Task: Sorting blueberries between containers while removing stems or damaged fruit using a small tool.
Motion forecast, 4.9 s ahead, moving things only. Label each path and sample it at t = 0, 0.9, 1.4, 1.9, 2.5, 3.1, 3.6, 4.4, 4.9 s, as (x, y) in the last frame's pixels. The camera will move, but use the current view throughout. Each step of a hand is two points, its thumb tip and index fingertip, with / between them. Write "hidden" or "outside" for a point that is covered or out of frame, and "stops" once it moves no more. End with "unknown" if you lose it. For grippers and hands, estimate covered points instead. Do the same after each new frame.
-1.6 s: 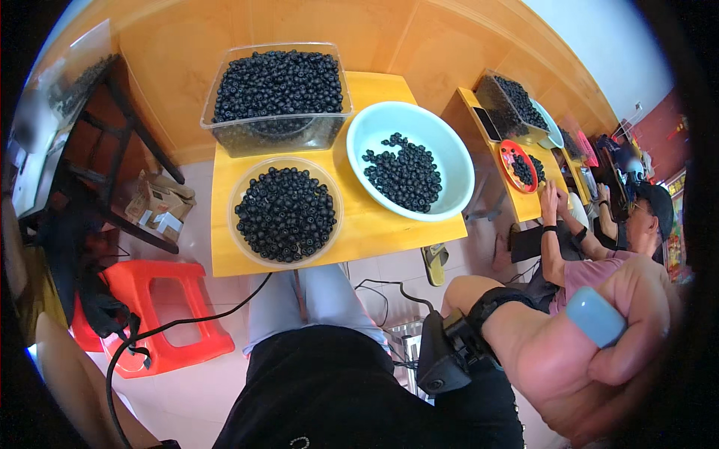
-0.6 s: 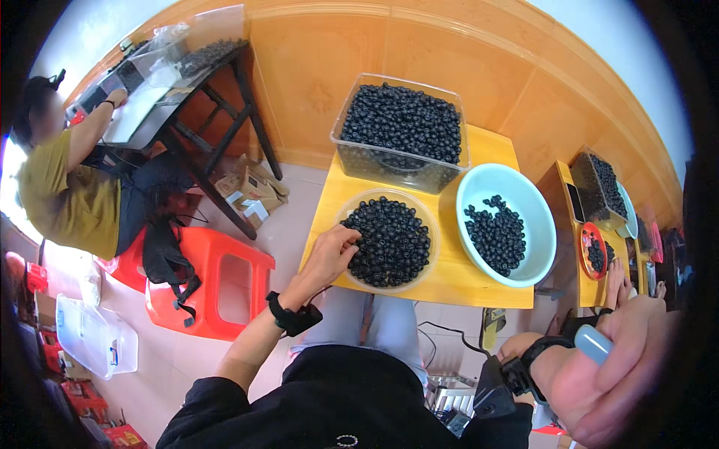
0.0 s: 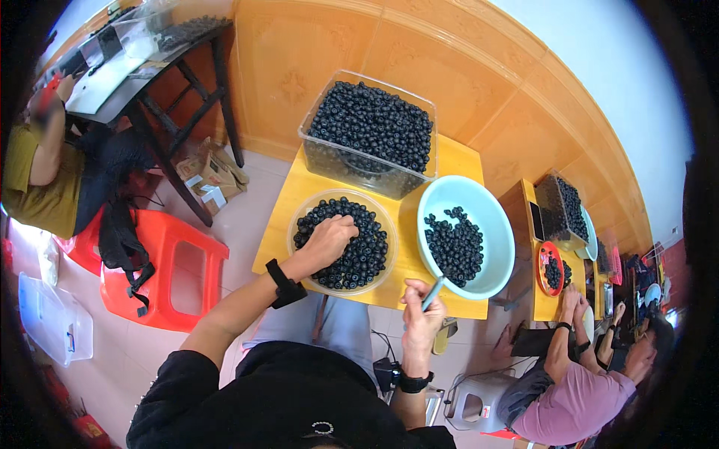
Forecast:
small light-blue craft knife: (433, 294) (363, 276) (364, 279) (378, 253) (369, 283) (468, 230) (410, 282) (356, 290) (358, 290)
small black berry: hidden (344, 255) (351, 263) (339, 276) (344, 296) hidden hidden hidden hidden
left hand: (345, 239)/(352, 237) (337, 255)/(344, 244) (342, 260)/(347, 255) (330, 270)/(337, 266) (340, 291)/(344, 282) (327, 255)/(329, 249) (349, 262)/(352, 256) (332, 270)/(336, 263) (331, 272)/(337, 268)
right hand: (410, 288)/(411, 281) (364, 284)/(364, 270) (367, 286)/(368, 273) (377, 268)/(378, 258) (344, 297)/(347, 287) (448, 240)/(461, 223) (400, 287)/(404, 279) (355, 298)/(358, 283) (359, 294)/(360, 279)

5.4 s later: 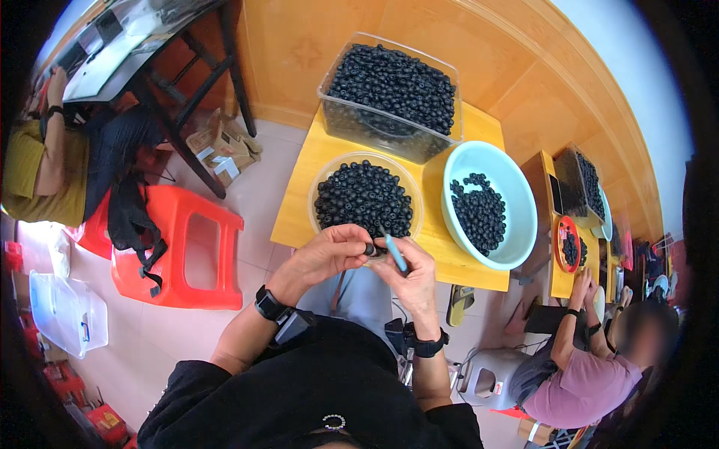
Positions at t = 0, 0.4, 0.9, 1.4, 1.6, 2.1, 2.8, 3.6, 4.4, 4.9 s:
small light-blue craft knife: (394, 251) (385, 254) (439, 232) (463, 229) (449, 245) (401, 246) (384, 254) (398, 236) (479, 210) (442, 246)
small black berry: (370, 249) (364, 266) (422, 236) hidden hidden hidden hidden hidden hidden hidden
small black berry: hidden hidden hidden hidden hidden (370, 230) (369, 238) (366, 244) hidden hidden
left hand: (360, 245)/(365, 238) (358, 263)/(363, 249) (355, 246)/(355, 238) (393, 235)/(399, 224) (390, 232)/(394, 228) (362, 226)/(367, 221) (359, 233)/(365, 228) (357, 240)/(363, 235) (345, 291)/(343, 295) (318, 301)/(314, 299)
right hand: (374, 263)/(380, 244) (362, 267)/(366, 259) (423, 243)/(427, 235) (448, 234)/(454, 224) (437, 249)/(441, 244) (400, 255)/(400, 245) (384, 260)/(385, 249) (394, 246)/(397, 235) (455, 220)/(467, 206) (432, 252)/(437, 245)

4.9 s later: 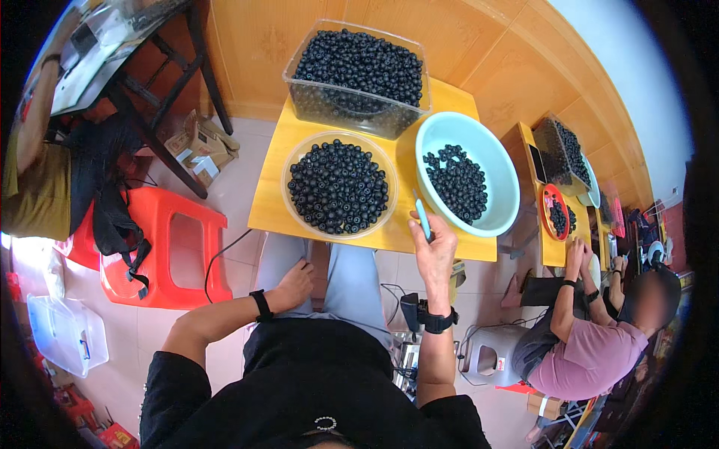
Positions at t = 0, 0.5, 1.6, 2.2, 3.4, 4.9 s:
small light-blue craft knife: (422, 218) (412, 233) (400, 212) (388, 215) (382, 209) (381, 205)
small black berry: hidden hidden hidden hidden (332, 188) (338, 216)
left hand: (305, 289)/(301, 287) (312, 304)/(303, 300) (300, 248)/(297, 248) (316, 184)/(321, 180) (326, 190)/(334, 177) (331, 214)/(334, 209)
right hand: (412, 225)/(417, 218) (401, 240)/(403, 235) (391, 219)/(407, 202) (380, 224)/(404, 204) (383, 220)/(383, 212) (384, 215)/(383, 205)

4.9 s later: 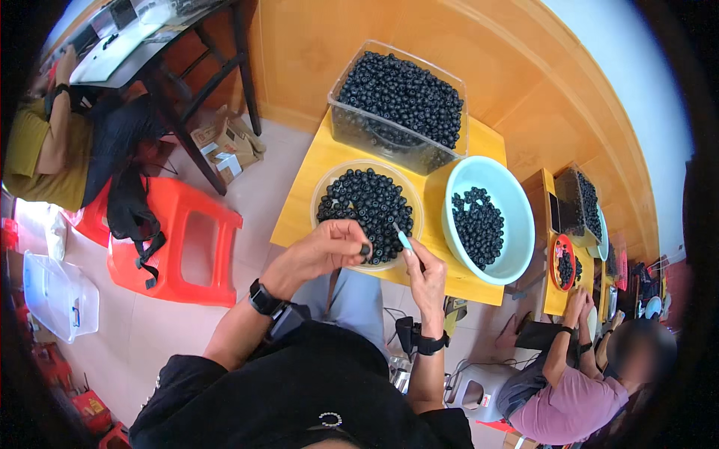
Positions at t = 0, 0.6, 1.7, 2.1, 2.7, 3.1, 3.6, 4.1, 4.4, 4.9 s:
small light-blue craft knife: (404, 240) (388, 253) (441, 253) (413, 252) (383, 258) (383, 256) (401, 246) (384, 265) (386, 266) (378, 273)
small black berry: (365, 249) (365, 265) hidden hidden hidden hidden hidden hidden hidden hidden
small black berry: hidden hidden hidden (370, 219) (369, 238) (368, 240) (366, 248) (361, 277) (361, 280) (363, 252)
left hand: (359, 247)/(361, 241) (359, 262)/(363, 249) (356, 214)/(359, 206) (364, 222)/(366, 214) (360, 234)/(365, 230) (359, 236)/(362, 233) (359, 245)/(361, 240) (358, 275)/(361, 263) (357, 278)/(361, 267) (354, 248)/(359, 243)
right hand: (406, 250)/(406, 240) (365, 265)/(368, 259) (432, 258)/(438, 250) (410, 259)/(412, 251) (382, 263)/(384, 252) (384, 262)/(385, 250) (390, 253)/(395, 241) (363, 277)/(363, 270) (369, 276)/(366, 273) (378, 277)/(380, 271)

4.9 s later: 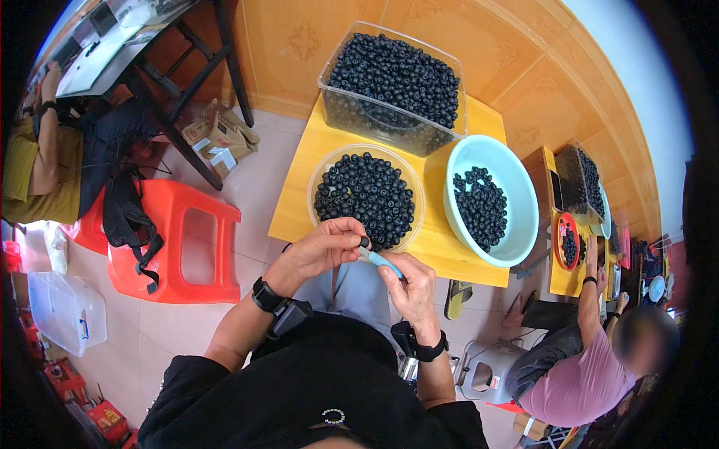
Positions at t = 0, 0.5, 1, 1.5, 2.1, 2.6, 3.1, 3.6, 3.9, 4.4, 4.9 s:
small light-blue craft knife: (382, 263) (382, 259) (399, 234) (383, 254) (478, 211) (456, 231) (433, 240) (426, 241) (414, 240) (380, 241) (380, 240)
small black berry: (365, 241) (364, 242) (358, 258) (362, 271) hidden hidden hidden hidden hidden hidden hidden
small black berry: hidden hidden hidden hidden hidden hidden hidden (349, 196) (350, 202) (365, 220) (363, 225)
left hand: (355, 238)/(361, 232) (352, 241)/(358, 235) (350, 255)/(355, 253) (359, 267)/(362, 252) (344, 218)/(342, 208) (342, 214)/(348, 205) (344, 214)/(353, 208) (349, 202)/(353, 194) (340, 198)/(350, 189) (354, 215)/(363, 209) (353, 220)/(358, 217)
right hand: (382, 267)/(384, 261) (383, 264)/(385, 257) (398, 243)/(400, 241) (363, 272)/(364, 259) (455, 219)/(462, 210) (442, 234)/(445, 226) (420, 244)/(420, 239) (413, 245)/(414, 238) (402, 245)/(402, 239) (383, 246)/(382, 235) (382, 245)/(382, 235)

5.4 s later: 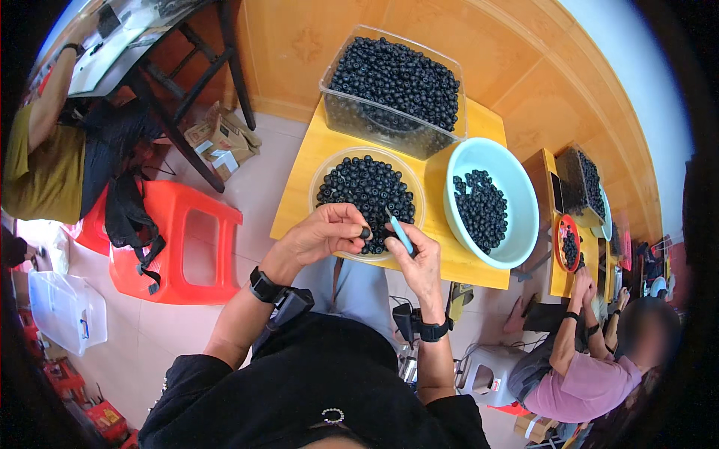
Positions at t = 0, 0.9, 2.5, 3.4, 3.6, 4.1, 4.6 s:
small light-blue craft knife: (400, 233) (428, 243) (384, 248) (401, 238) (392, 240) (387, 251) (519, 209)
small black berry: (365, 233) (407, 247) hidden hidden hidden hidden hidden
small black berry: hidden hidden (371, 229) (368, 239) (372, 246) (371, 261) hidden
left hand: (357, 227)/(359, 224) (350, 229)/(349, 222) (361, 223)/(369, 217) (360, 233)/(362, 230) (364, 240)/(365, 233) (366, 256)/(369, 246) (341, 222)/(341, 216)
right hand: (389, 240)/(391, 228) (405, 253)/(410, 245) (384, 255)/(385, 244) (388, 245)/(392, 234) (368, 253)/(372, 240) (365, 266)/(369, 257) (497, 212)/(506, 200)

